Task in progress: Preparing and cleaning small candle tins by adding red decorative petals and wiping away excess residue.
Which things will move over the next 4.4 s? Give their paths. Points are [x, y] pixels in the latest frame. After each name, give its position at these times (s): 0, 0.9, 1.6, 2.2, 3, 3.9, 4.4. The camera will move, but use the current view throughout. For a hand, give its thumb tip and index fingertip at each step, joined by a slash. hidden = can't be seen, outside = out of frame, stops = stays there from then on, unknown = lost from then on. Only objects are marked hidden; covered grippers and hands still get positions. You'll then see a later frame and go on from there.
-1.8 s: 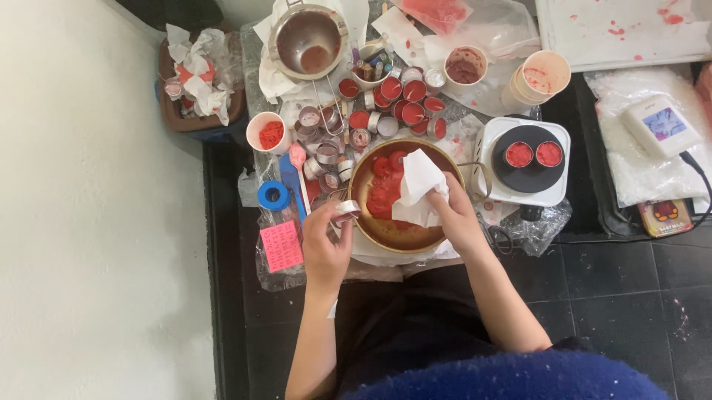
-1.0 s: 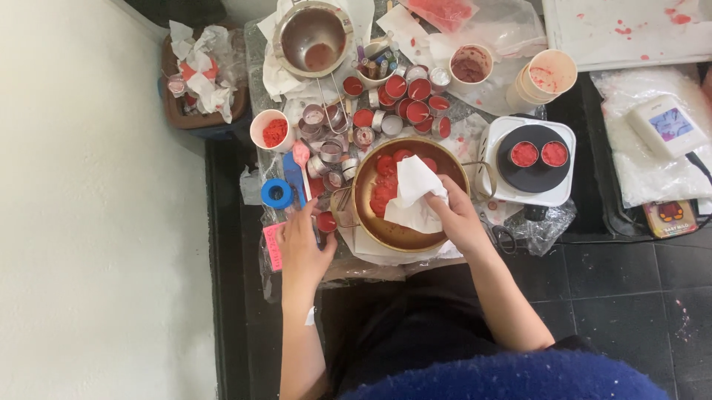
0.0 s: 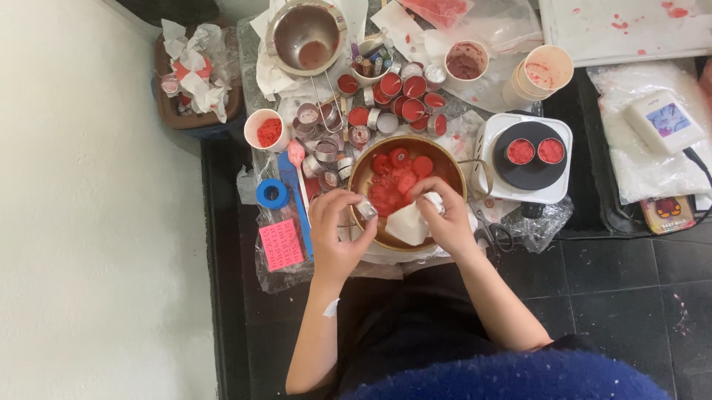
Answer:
red tealight candle in metal tin: [365, 209] [382, 203] [309, 210] [316, 215] [324, 222] stops
white paper tissue: [411, 221] [406, 231] [423, 222] [417, 224] [413, 228] [415, 230] [405, 236]
metal tweezers: hidden hidden hidden hidden [322, 186] [416, 189] [401, 194]
left hand: [373, 218]/[355, 199] [391, 217]/[373, 194] [319, 218]/[280, 184] [342, 225]/[329, 199] [311, 194]/[305, 192] [380, 207]/[389, 191] [393, 208]/[383, 181]
right hand: [421, 198]/[417, 191] [400, 209]/[398, 203] [431, 188]/[430, 190] [423, 192]/[421, 196] [416, 198]/[414, 199] [422, 195]/[417, 186] [410, 196]/[406, 187]

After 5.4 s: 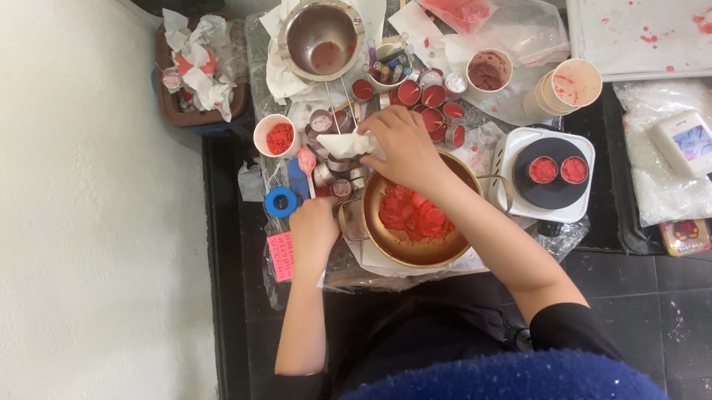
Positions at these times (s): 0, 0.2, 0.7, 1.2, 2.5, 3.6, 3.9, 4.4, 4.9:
white paper tissue: [347, 144] [348, 132] [363, 145] [369, 162] [373, 155] stops
metal tweezers: hidden hidden [331, 202] [333, 201] [362, 198] [396, 200] [394, 205] stops
small candle wick with metal tab: hidden hidden hidden hidden [398, 194] [411, 191] [409, 193] [407, 197] [421, 194]
left hand: [332, 211]/[338, 203] [329, 212]/[336, 202] [330, 207]/[325, 203] [337, 198]/[330, 196] [365, 199]/[374, 186] [407, 201]/[408, 180] [407, 201]/[408, 186] [408, 201]/[405, 204] [408, 199]/[403, 197]
right hand: [368, 160]/[363, 133] [375, 157]/[369, 123] [391, 143]/[382, 138] [391, 149]/[394, 148] [402, 204]/[410, 198] [417, 198]/[423, 190] [421, 198]/[425, 192] [422, 204]/[422, 196] [432, 199]/[434, 194]

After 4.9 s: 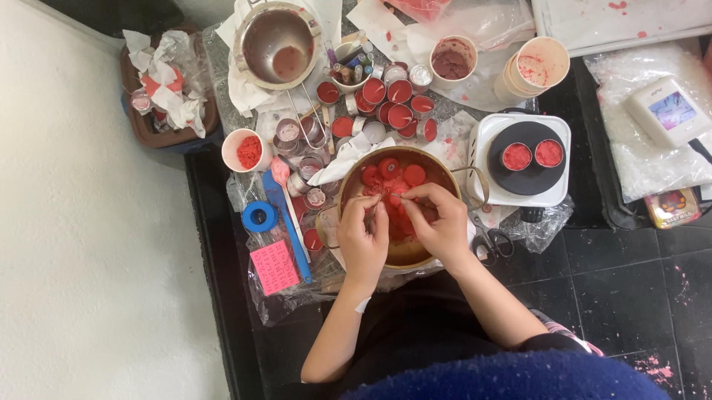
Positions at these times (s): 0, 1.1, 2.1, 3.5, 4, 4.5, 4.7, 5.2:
right hand: [405, 201]/[407, 195] [400, 206]/[398, 199] [404, 204]/[398, 194] [391, 207]/[392, 200] [400, 206]/[399, 197] [395, 206]/[392, 197] [395, 202]/[393, 196] [398, 203]/[398, 197]

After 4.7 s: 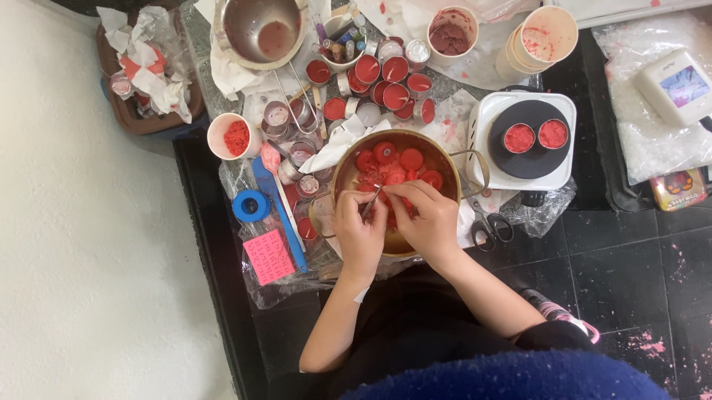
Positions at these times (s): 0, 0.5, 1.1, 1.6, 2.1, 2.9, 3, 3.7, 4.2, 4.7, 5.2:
metal tweezers: [369, 203] [373, 206] [357, 202] [360, 203] [355, 207] [363, 208] [363, 207] [363, 210] [369, 208] [356, 205] [365, 195]
left hand: [379, 200]/[371, 198] [382, 204]/[373, 201] [368, 197]/[364, 192] [374, 196]/[369, 191] [369, 194]/[372, 190] [377, 195]/[374, 193] [376, 195]/[374, 192] [375, 199]/[371, 194] [381, 200]/[375, 194] [367, 198]/[370, 190] [362, 196]/[374, 191]
right hand: [391, 193]/[389, 187] [394, 193]/[394, 188] [403, 189]/[392, 172] [392, 198]/[391, 188] [404, 194]/[385, 173] [395, 198]/[400, 186] [396, 198]/[399, 188] [404, 188]/[402, 181] [401, 187]/[401, 183] [404, 190]/[392, 169] [404, 194]/[393, 170]

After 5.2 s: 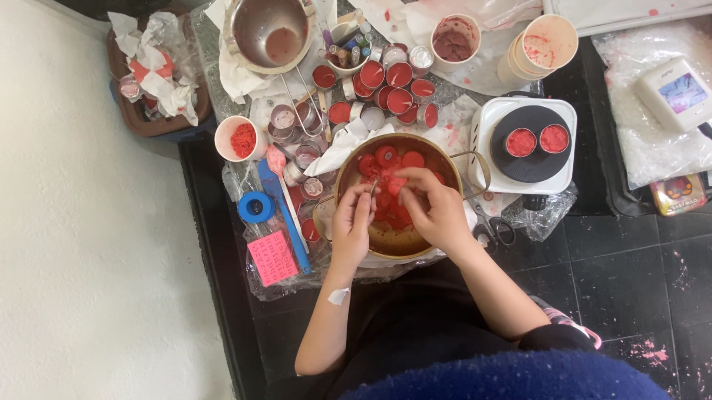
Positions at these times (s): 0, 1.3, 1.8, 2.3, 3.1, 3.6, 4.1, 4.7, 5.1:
metal tweezers: [369, 197] [380, 201] [381, 206] [371, 202] [378, 199] [382, 206] [372, 206] [376, 206] [370, 218]
small candle wick with metal tab: hidden [386, 188] [399, 171] [386, 187] [385, 195] [391, 186] [384, 191] hidden hidden
left hand: [366, 197]/[378, 193] [372, 198]/[386, 207] [375, 200]/[385, 214] [379, 199]/[378, 195] [371, 196]/[384, 204] [376, 200]/[385, 212] [385, 200]/[381, 192] [388, 203]/[382, 191] [388, 210]/[388, 202]
right hand: [407, 195]/[397, 171] [397, 194]/[395, 187] [411, 179]/[408, 170] [400, 193]/[400, 186] [400, 198]/[396, 190] [402, 191]/[399, 183] [398, 197]/[397, 190] [407, 192]/[397, 181] [398, 206]/[398, 199]

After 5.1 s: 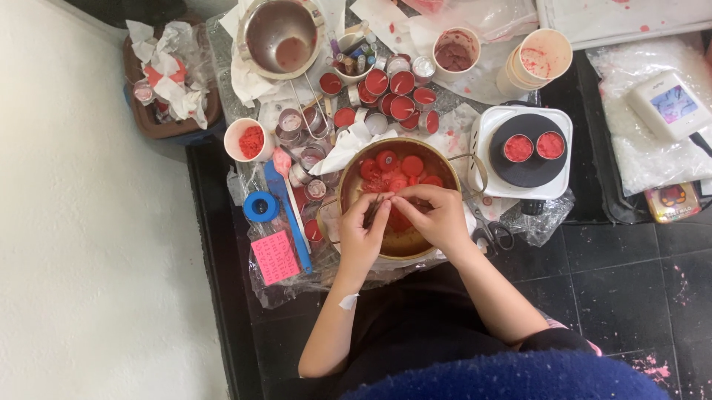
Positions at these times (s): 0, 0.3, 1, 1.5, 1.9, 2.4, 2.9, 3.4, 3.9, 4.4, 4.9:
metal tweezers: [370, 212] [376, 224] [376, 223] [305, 227] hidden hidden hidden hidden hidden hidden hidden
flat red wax slab: hidden hidden hidden hidden hidden hidden hidden hidden [305, 202] [309, 192] [297, 150]
left hand: [388, 204]/[388, 197] [397, 218]/[393, 213] [390, 217]/[382, 209] [313, 213]/[310, 204] [301, 204]/[294, 196] [292, 183]/[294, 174] [292, 181]/[293, 169] [300, 174]/[297, 163] [271, 147]/[234, 135] [274, 149]/[223, 134] [274, 157]/[221, 137]
right hand: [398, 200]/[398, 194] [395, 215]/[391, 209] [396, 221]/[396, 211] [354, 166]/[354, 178] [309, 176]/[312, 169] [317, 172]/[319, 165] [319, 170]/[323, 162] [319, 171]/[321, 163] [307, 186]/[310, 182] [305, 183]/[318, 172] [306, 142]/[320, 136]

